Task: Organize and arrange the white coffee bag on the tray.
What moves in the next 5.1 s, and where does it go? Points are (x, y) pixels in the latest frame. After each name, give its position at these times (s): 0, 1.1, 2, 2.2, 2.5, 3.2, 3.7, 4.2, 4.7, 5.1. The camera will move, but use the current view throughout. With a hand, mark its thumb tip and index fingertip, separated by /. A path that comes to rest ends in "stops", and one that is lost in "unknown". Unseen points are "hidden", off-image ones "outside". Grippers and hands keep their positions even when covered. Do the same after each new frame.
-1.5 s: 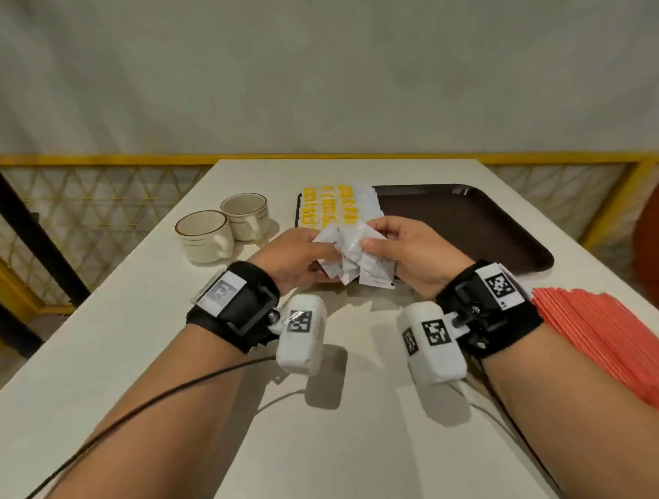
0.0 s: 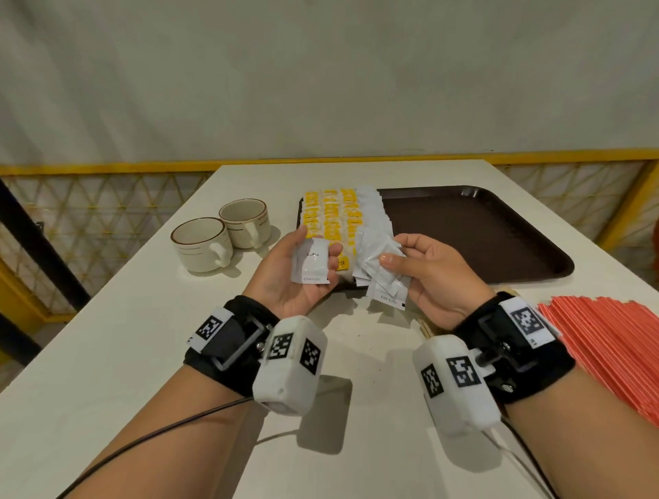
bunch of white coffee bags: (379, 270) (354, 269) (332, 273) (315, 270) (271, 301) (297, 259) (346, 259) (323, 272) (297, 280) (307, 283)
left hand: (314, 227)/(336, 241) (326, 271)/(314, 242) (321, 222)/(366, 252) (333, 256)/(346, 254) (298, 342)/(301, 316) (327, 281)/(328, 257) (370, 243)/(367, 231) (332, 250)/(329, 228) (331, 302)/(318, 282) (339, 308)/(333, 279)
right hand: (382, 258)/(383, 239) (381, 275)/(379, 256) (342, 271)/(355, 263) (333, 264)/(348, 246) (358, 366)/(347, 330) (338, 303)/(339, 269) (346, 279)/(366, 266) (349, 282)/(359, 266) (376, 330)/(364, 305) (344, 322)/(337, 286)

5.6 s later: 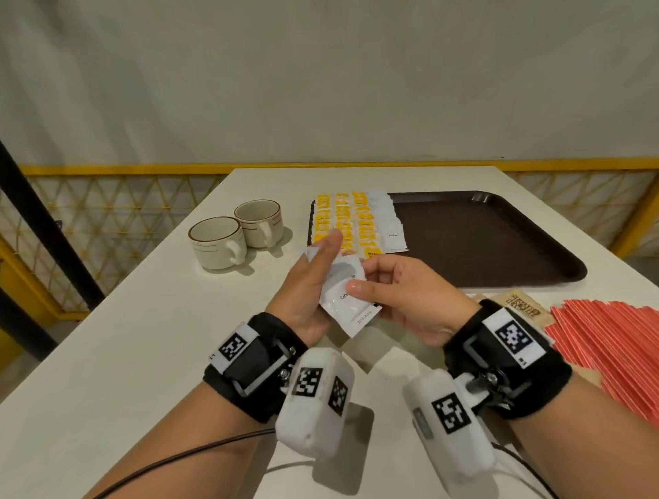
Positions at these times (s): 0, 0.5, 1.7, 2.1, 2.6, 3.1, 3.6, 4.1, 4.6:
bunch of white coffee bags: (342, 286) (328, 275) (343, 282) (340, 282) (349, 288) (340, 278) (313, 236) (361, 196) (375, 195)
left hand: (349, 231)/(356, 236) (305, 221)/(347, 236) (373, 277)/(373, 258) (381, 280)/(376, 265) (366, 264)/(383, 267) (319, 223)/(375, 261) (337, 213)/(348, 214) (367, 208)/(366, 211) (375, 209)/(377, 209)
right hand: (349, 286)/(347, 277) (363, 282)/(364, 253) (341, 320)/(322, 245) (358, 289)/(341, 253) (359, 280)/(358, 264) (356, 257)/(359, 252) (432, 206)/(433, 188) (408, 241)/(402, 228) (406, 253)/(398, 231)

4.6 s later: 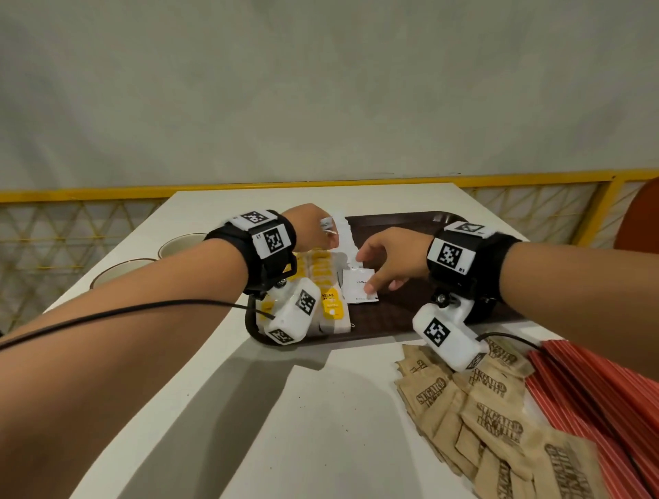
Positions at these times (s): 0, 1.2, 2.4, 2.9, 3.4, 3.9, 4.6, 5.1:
bunch of white coffee bags: (327, 224) (344, 241) (339, 238) (342, 237) (318, 226) (326, 228) (343, 230) (345, 240)
left hand: (328, 241)/(331, 240) (340, 253)/(340, 248) (342, 251)/(335, 249) (337, 247)/(335, 248) (323, 238)/(317, 240) (341, 182)/(350, 223) (353, 253)/(360, 246) (349, 261)/(354, 253)
right hand: (365, 291)/(356, 264) (371, 276)/(363, 275) (357, 287)/(370, 276) (350, 281)/(365, 280) (358, 272)/(357, 254) (338, 227)/(340, 216) (368, 258)/(364, 254) (376, 284)/(367, 271)

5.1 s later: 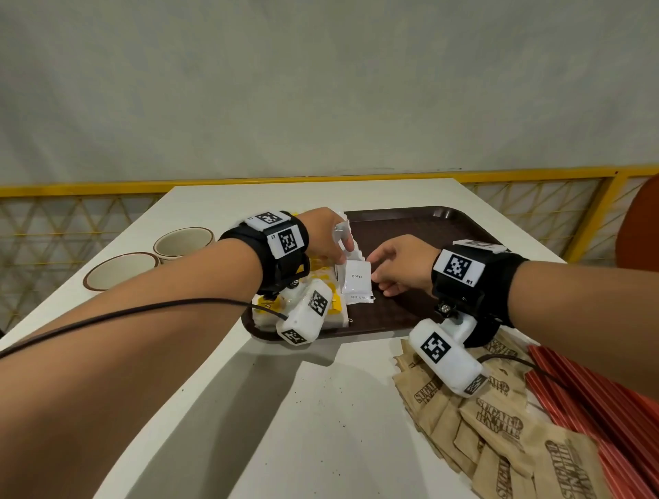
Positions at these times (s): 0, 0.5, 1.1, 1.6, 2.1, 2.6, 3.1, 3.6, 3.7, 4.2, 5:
bunch of white coffee bags: (343, 235) (347, 238) (345, 229) (313, 217) (311, 210) (368, 260) (371, 298) (363, 302) stops
left hand: (347, 256)/(352, 247) (344, 268)/(349, 255) (349, 256)/(352, 244) (318, 225)/(325, 232) (322, 210)/(333, 222) (358, 235)/(365, 243) (359, 271)/(358, 270) (346, 268)/(342, 265) (344, 267)/(339, 264) (324, 235)/(332, 239) (338, 255)/(339, 256)
right hand: (374, 278)/(366, 266) (363, 297)/(366, 268) (364, 297)/(358, 270) (356, 282)/(360, 252) (368, 268)/(365, 237) (376, 259)/(372, 252) (378, 300)/(384, 285) (362, 308)/(373, 279) (363, 305)/(372, 278) (369, 291)/(375, 262) (370, 304)/(367, 273)

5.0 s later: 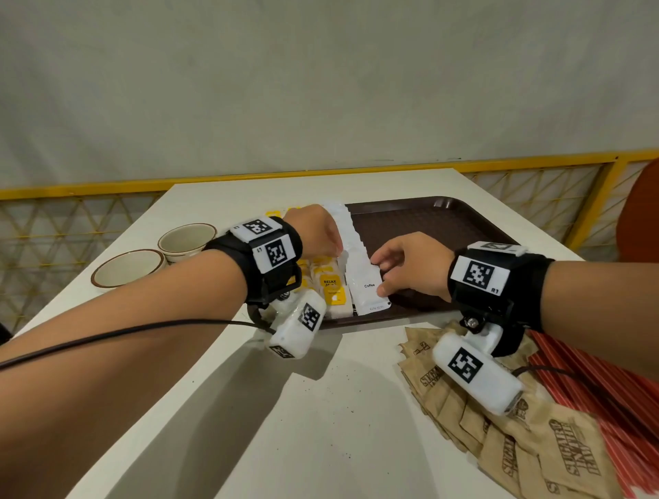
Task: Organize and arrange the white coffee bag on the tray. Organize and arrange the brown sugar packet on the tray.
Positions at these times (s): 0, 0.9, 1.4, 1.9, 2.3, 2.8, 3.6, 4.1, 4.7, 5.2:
bunch of brown sugar packets: (480, 407) (480, 407) (480, 407) (480, 407) (480, 407) (477, 384) (413, 235) (395, 284) stops
left hand: (341, 246)/(342, 247) (315, 215)/(316, 212) (279, 210)/(273, 227) (286, 207)/(276, 226) (360, 265)/(365, 260) (442, 381)/(432, 330) (354, 240)/(356, 235) (361, 274)/(364, 271) (346, 261)/(354, 266) (344, 257)/(353, 261)
right hand: (374, 294)/(370, 264) (378, 273)/(372, 248) (374, 268)/(368, 244) (370, 258)/(365, 235) (431, 310)/(399, 277) (486, 405)/(427, 326) (415, 246)/(401, 218) (393, 247)/(365, 254) (392, 259)/(384, 254) (387, 266)/(385, 260)

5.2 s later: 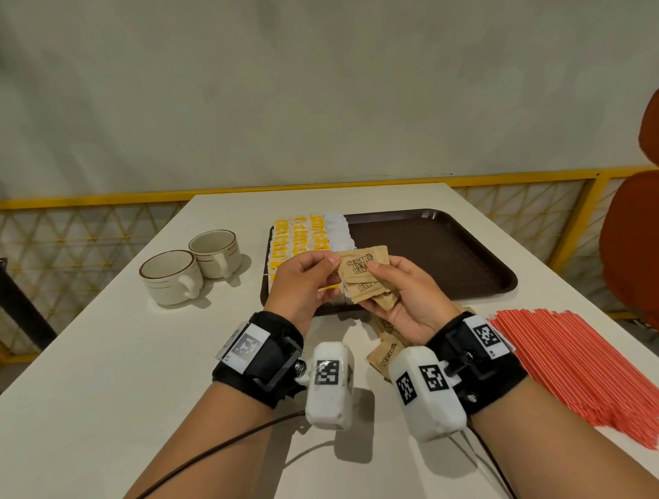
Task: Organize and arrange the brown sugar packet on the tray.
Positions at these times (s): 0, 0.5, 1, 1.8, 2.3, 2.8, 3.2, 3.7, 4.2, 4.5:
bunch of brown sugar packets: (368, 276) (371, 274) (377, 270) (371, 265) (368, 276) (354, 270) (358, 273) (353, 282) (352, 283) (353, 273)
left hand: (336, 257)/(343, 260) (352, 274)/(349, 266) (363, 284)/(352, 271) (344, 273)/(348, 266) (364, 281)/(379, 271) (345, 278)/(360, 263) (348, 281)/(359, 269) (341, 269)/(357, 269) (336, 265)/(355, 259) (322, 258)/(346, 255)
right hand: (369, 264)/(368, 260) (372, 263)/(368, 256) (382, 257)/(371, 246) (383, 255)/(372, 246) (368, 268)/(368, 262) (373, 266)/(373, 250) (386, 263)/(383, 263) (367, 279)/(368, 279) (353, 288)/(352, 284) (365, 273)/(360, 272)

